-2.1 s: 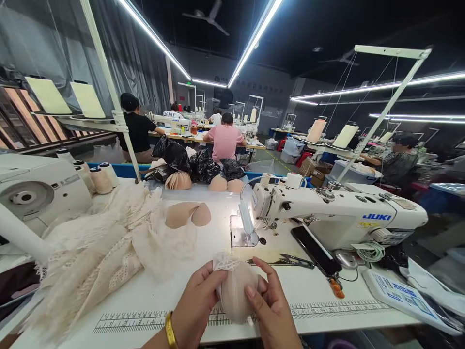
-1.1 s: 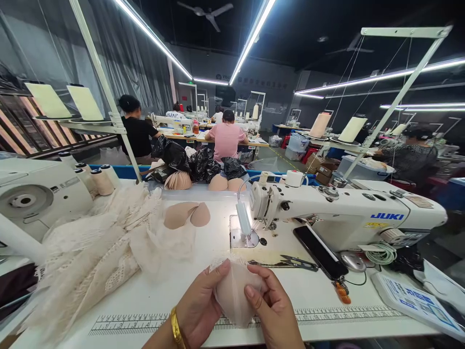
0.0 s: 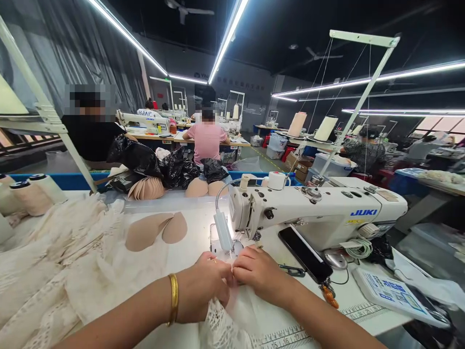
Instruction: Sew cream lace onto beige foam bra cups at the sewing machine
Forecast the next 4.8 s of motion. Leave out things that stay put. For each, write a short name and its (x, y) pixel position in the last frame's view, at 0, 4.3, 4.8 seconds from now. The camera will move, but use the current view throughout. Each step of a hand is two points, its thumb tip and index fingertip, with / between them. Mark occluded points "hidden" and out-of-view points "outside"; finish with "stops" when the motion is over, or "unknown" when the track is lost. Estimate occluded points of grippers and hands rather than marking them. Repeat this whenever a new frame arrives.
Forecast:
beige foam bra cup covered with lace: (231, 296) (230, 247) (234, 263)
right hand: (242, 270)/(237, 281) (235, 261)/(233, 256) (247, 262)/(238, 256)

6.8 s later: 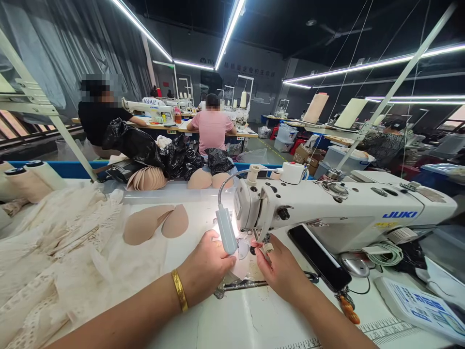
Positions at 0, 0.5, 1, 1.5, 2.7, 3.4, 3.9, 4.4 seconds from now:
beige foam bra cup covered with lace: (238, 266) (240, 266) (239, 264) (235, 255) hidden hidden hidden hidden
left hand: (222, 258)/(224, 271) (221, 259)/(224, 271) (221, 277)/(229, 284) (226, 251)/(228, 257) (99, 338)/(105, 297) outside outside/(181, 314) (195, 332)/(184, 333)
right hand: (261, 251)/(251, 245) (260, 252)/(250, 247) (257, 270)/(244, 275) (253, 260)/(239, 257) outside (167, 343)/(164, 312) outside/(193, 325) (212, 305)/(218, 308)

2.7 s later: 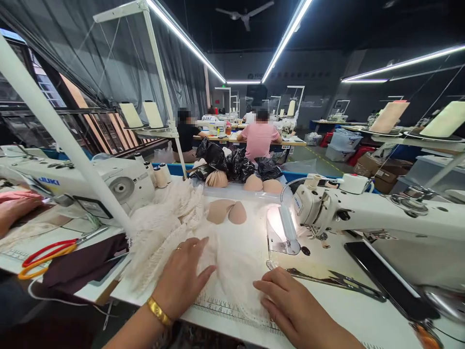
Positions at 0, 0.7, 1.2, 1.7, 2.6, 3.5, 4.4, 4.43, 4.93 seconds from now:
beige foam bra cup: (237, 213) (237, 213) (237, 213) (237, 213) (263, 274) (274, 255) (277, 258) stops
cream lace piece: (234, 276) (263, 302) (253, 281) (265, 292) (272, 272) (279, 258) (278, 256) stops
left hand: (209, 262)/(209, 242) (231, 275)/(251, 288) (264, 270)/(260, 259) (273, 269)/(260, 273) (263, 260)/(256, 262) (262, 258)/(261, 256) (267, 251)/(271, 260) stops
right hand: (268, 298)/(254, 290) (261, 264)/(247, 257) (265, 284)/(265, 271) (282, 259)/(282, 268) (307, 253)/(294, 251) (301, 268)/(288, 234) (290, 257)/(287, 265) (292, 258)/(286, 264) (296, 255)/(290, 261)

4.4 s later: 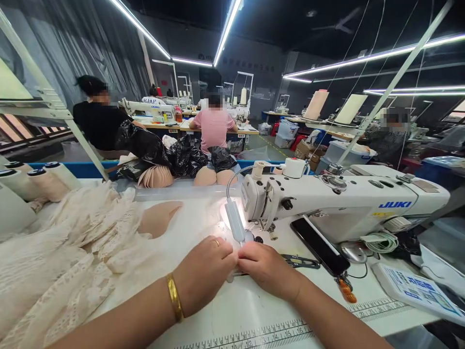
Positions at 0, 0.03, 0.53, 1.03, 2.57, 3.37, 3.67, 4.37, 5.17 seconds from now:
beige foam bra cup: (234, 260) (234, 260) (236, 258) (235, 257) (235, 241) (212, 295) outside (215, 326) (214, 322)
cream lace piece: (231, 264) (231, 264) (232, 260) (231, 259) (223, 248) (207, 290) (214, 330) (215, 295) (204, 304)
left hand: (218, 262)/(223, 271) (218, 263)/(224, 272) (222, 259)/(225, 271) (232, 257)/(231, 266) (233, 241)/(233, 246) (212, 304)/(225, 288) outside/(241, 313) (210, 291)/(220, 269) (201, 288)/(213, 270)
right hand: (244, 260)/(241, 270) (245, 260)/(240, 269) (249, 255)/(244, 264) (249, 255)/(243, 264) (252, 251)/(245, 254) (229, 296)/(228, 275) (242, 298)/(224, 277) (246, 291)/(252, 259) (243, 308)/(243, 265)

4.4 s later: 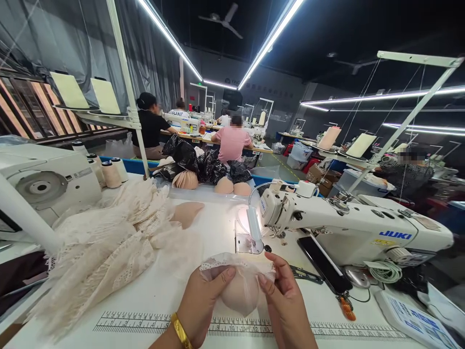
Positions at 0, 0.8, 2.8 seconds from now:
beige foam bra cup: (240, 289) (239, 287) (258, 264)
cream lace piece: (237, 273) (228, 278) (261, 284)
left hand: (237, 265)/(241, 256) (233, 260)/(237, 255) (250, 279)/(251, 283)
right hand: (262, 273)/(265, 256) (259, 286)/(256, 261) (267, 252)/(257, 257)

